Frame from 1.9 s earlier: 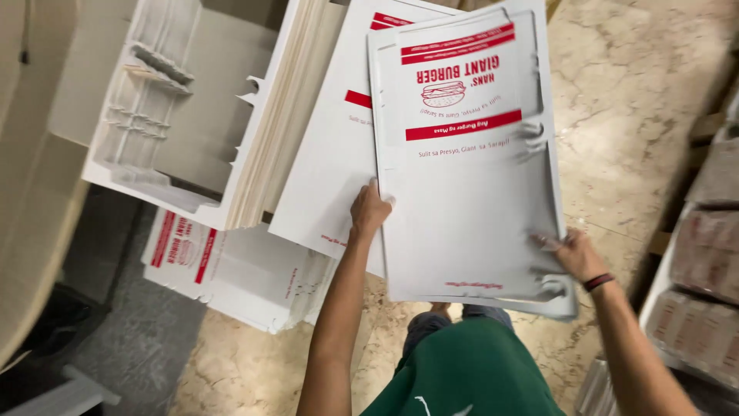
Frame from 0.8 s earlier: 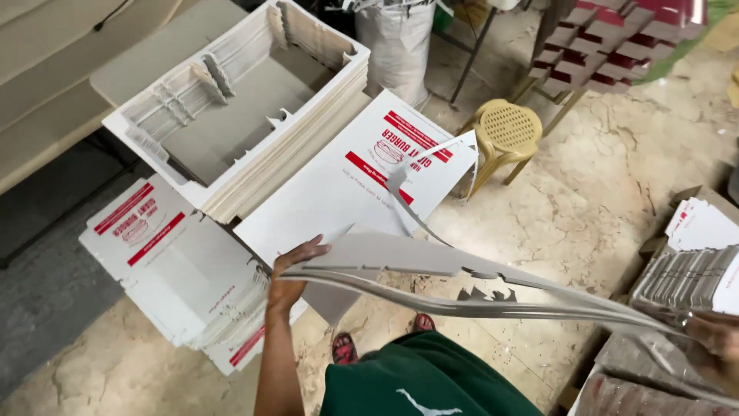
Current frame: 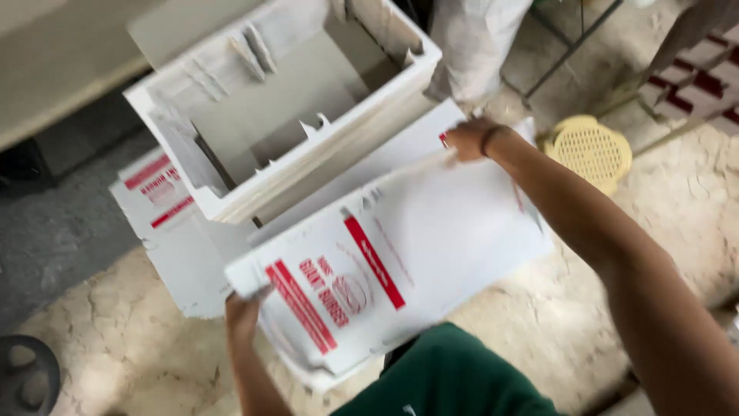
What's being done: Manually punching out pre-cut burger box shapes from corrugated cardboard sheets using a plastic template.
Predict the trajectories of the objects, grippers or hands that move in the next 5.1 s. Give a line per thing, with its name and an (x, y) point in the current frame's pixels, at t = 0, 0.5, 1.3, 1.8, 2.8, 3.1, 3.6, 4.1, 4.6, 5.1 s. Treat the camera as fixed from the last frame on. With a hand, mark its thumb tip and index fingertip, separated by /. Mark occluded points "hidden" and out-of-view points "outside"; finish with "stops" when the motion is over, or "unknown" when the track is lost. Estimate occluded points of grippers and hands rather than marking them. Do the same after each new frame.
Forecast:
stack of printed die-cut burger box sheets: (393, 254) (391, 242) (396, 230) (403, 229) (410, 217) (409, 215) (399, 221) (389, 225) (404, 227) (408, 224)
left hand: (274, 284)/(257, 276) (294, 306)/(261, 306) (483, 230)/(462, 196) (512, 220)/(496, 182) (512, 221)/(504, 191) (508, 225)/(497, 189) (501, 231)/(495, 192) (495, 224)/(492, 190) (446, 279)/(451, 244) (449, 262)/(452, 230)
right hand: (453, 159)/(448, 148) (541, 187)/(548, 197) (504, 191)/(517, 198) (520, 194)/(534, 206) (528, 213)/(542, 234) (537, 213)/(532, 234) (523, 216)/(530, 238) (518, 214)/(524, 240) (495, 242)/(493, 259) (471, 256)/(481, 280)

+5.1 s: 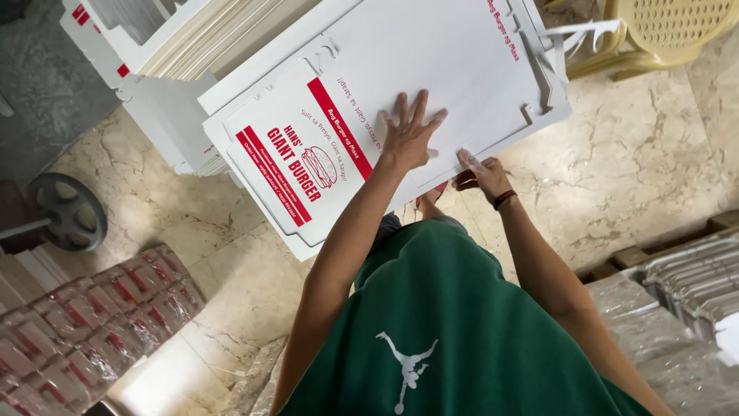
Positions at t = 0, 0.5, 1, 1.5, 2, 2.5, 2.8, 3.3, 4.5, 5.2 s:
stack of printed die-cut burger box sheets: (387, 104) (382, 107) (384, 108) (395, 114) (396, 114) (385, 112) (386, 116) (382, 121) (381, 139) (365, 134)
left hand: (433, 153)/(444, 114) (430, 145)/(450, 106) (395, 187)/(413, 142) (398, 176)/(416, 131) (374, 187)/(395, 147) (381, 195)/(391, 151) (370, 207)/(391, 167) (370, 220)/(384, 193) (332, 209)/(352, 180) (310, 196)/(332, 174)
right hand: (459, 149)/(465, 177) (454, 153)/(451, 180) (408, 184)/(407, 207) (414, 185)/(411, 210) (413, 197)/(413, 208) (411, 194)/(412, 199) (415, 192)/(413, 197) (419, 187)/(417, 195) (374, 238)/(381, 199) (597, 185)/(606, 193)

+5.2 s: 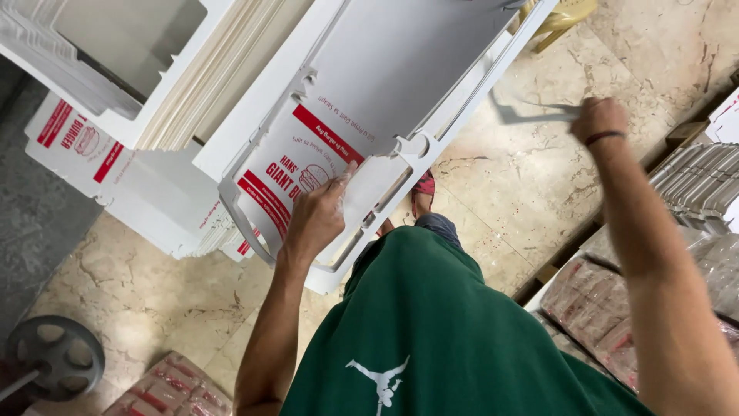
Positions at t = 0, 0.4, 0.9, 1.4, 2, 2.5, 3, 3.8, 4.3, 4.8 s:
stack of printed die-cut burger box sheets: (369, 121) (375, 115) (364, 120) (365, 130) (382, 130) (384, 139) (372, 137) (358, 135) (364, 120) (364, 120)
white cardboard offcut strip: (537, 111) (599, 38) outside (517, 9) (500, 14) (500, 26) outside (656, 10) outside outside
left hand: (338, 196)/(353, 165) (365, 206)/(382, 178) (392, 215)/(383, 201) (386, 208)/(379, 199) (311, 266)/(317, 246) (347, 276)/(352, 273) (305, 242)/(288, 230) (313, 254)/(288, 261) (482, 60)/(370, 1) outside

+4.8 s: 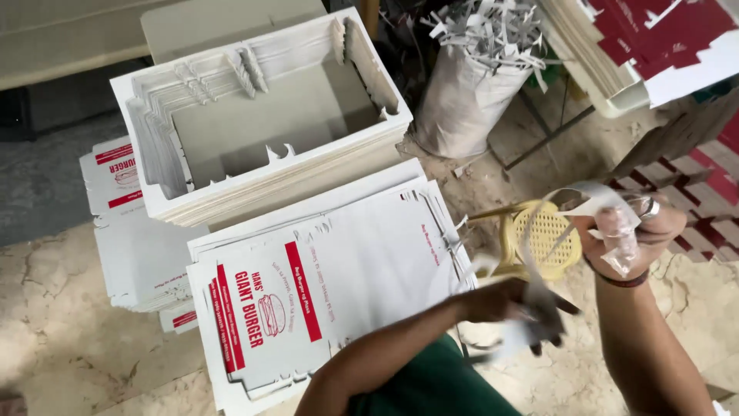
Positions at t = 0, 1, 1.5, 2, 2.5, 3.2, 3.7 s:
white cardboard offcut strip: (554, 220) (454, 263) (434, 314) (473, 282) (603, 208) (542, 359) (534, 234)
left hand: (545, 328)/(576, 316) (375, 248)/(395, 243) (428, 309)/(441, 263) (435, 297)/(428, 246) (542, 349)/(552, 347) (550, 366)/(540, 348) (518, 226)/(520, 210)
right hand: (633, 209)/(628, 222) (530, 287)/(527, 242) (419, 328)/(417, 304) (470, 279)/(473, 284) (612, 213)/(608, 209) (490, 280)/(482, 259) (517, 214)/(518, 201)

